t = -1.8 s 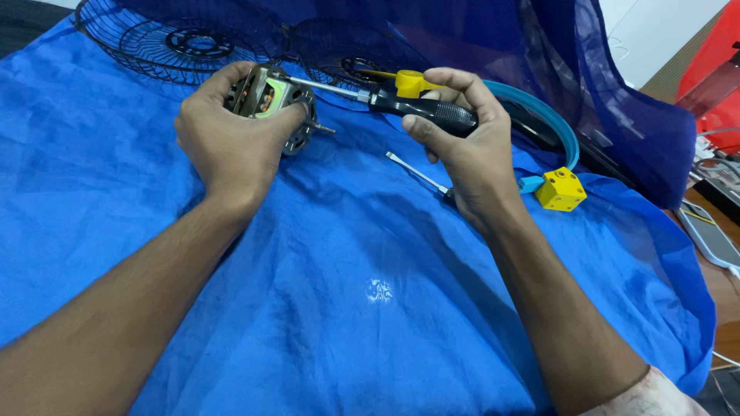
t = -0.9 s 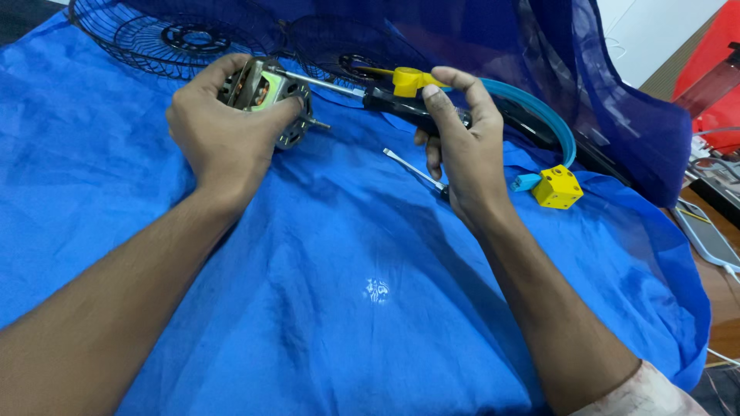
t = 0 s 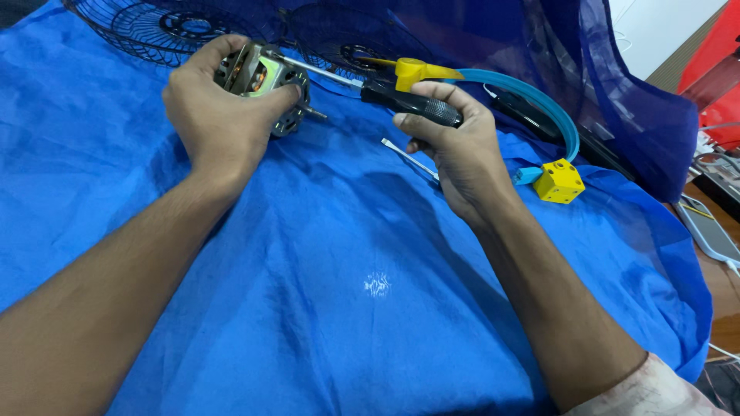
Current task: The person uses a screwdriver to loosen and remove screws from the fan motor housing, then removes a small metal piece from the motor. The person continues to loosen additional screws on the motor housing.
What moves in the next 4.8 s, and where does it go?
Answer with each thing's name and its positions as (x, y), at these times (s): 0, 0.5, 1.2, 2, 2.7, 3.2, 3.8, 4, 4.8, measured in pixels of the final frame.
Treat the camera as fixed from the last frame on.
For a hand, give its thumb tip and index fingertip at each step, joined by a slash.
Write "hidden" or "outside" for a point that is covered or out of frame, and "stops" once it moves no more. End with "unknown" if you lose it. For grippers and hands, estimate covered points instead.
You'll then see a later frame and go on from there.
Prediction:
left hand: (292, 85)/(258, 58) (291, 87)/(261, 66) (290, 88)/(257, 61) (292, 89)/(255, 54) (289, 80)/(253, 51) (286, 78)/(249, 53) (288, 81)/(247, 52) (285, 83)/(242, 50) (290, 82)/(252, 52)
right hand: (402, 116)/(413, 91) (409, 120)/(417, 99) (447, 75)/(403, 92) (427, 92)/(432, 69) (406, 110)/(411, 88) (409, 113)/(415, 91) (410, 102)/(408, 98) (424, 91)/(407, 96) (416, 119)/(416, 105)

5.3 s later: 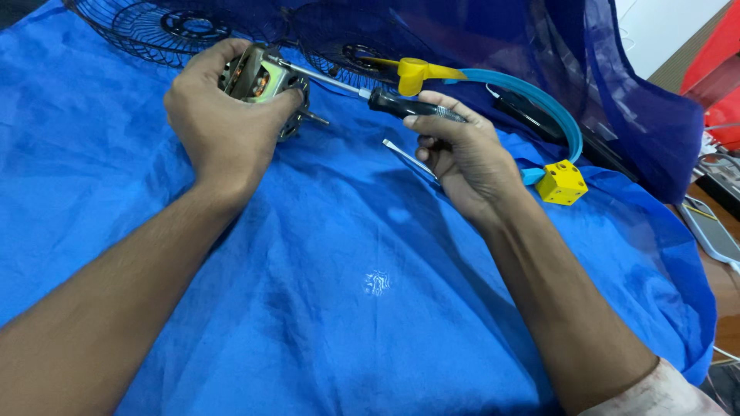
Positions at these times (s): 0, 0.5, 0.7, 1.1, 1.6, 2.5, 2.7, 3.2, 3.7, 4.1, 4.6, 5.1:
metal fan motor: (267, 88) (262, 84) (258, 84) (273, 91) (257, 82) (261, 84) (260, 82) (259, 80) (258, 79) (256, 78) (263, 81) (263, 80)
large black-handled screwdriver: (377, 99) (372, 99) (364, 106) (377, 97) (381, 86) (377, 88) (376, 90) (374, 85) (372, 86) (369, 81) (374, 93) (372, 91)
left hand: (291, 89)/(253, 51) (290, 85)/(242, 44) (288, 82)/(246, 52) (296, 90)/(258, 54) (286, 80)/(242, 55) (291, 82)/(248, 53) (290, 77)/(241, 45) (289, 81)/(241, 46) (289, 78)/(238, 41) (287, 74)/(232, 40) (292, 81)/(245, 45) (292, 81)/(244, 41)
right hand: (419, 118)/(419, 97) (412, 119)/(415, 97) (420, 107)/(404, 138) (412, 117)/(422, 95) (415, 103)/(428, 87) (412, 102)/(422, 90) (412, 99)/(419, 98) (445, 84)/(433, 107) (437, 80)/(438, 96) (419, 85)/(437, 84) (419, 89)/(431, 93) (426, 97)/(425, 107)

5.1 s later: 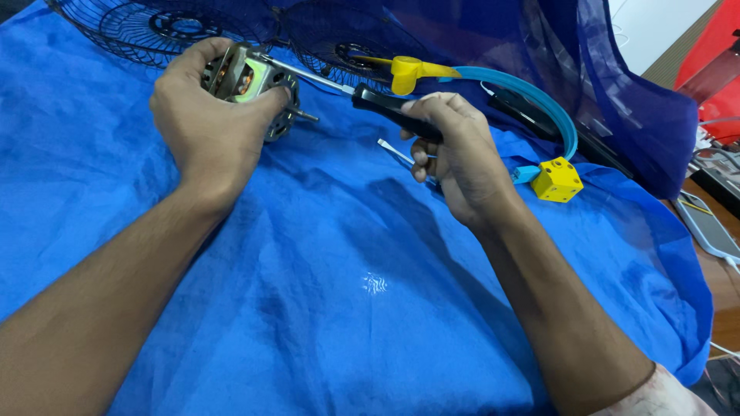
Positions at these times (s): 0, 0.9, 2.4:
right hand: (415, 101)/(414, 111) (425, 83)/(423, 109) (421, 81)/(420, 97)

